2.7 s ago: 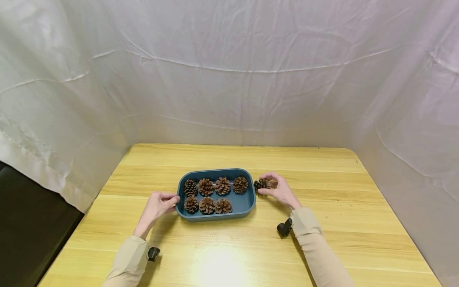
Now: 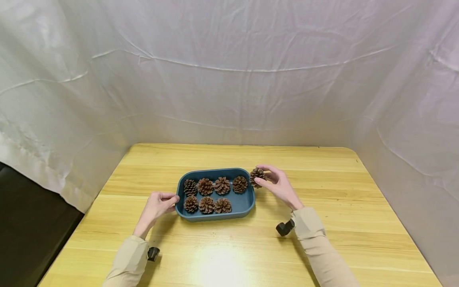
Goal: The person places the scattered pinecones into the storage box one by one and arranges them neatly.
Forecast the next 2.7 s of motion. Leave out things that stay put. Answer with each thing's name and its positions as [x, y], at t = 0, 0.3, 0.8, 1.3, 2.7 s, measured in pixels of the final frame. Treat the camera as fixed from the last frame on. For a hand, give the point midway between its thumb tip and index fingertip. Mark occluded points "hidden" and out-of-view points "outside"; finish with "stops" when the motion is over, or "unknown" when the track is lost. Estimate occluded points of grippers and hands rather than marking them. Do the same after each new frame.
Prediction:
brown pinecone: [258, 177] [253, 180] [248, 186] [244, 191] hidden
right hand: [257, 173] [253, 176] [247, 182] [242, 187] unknown

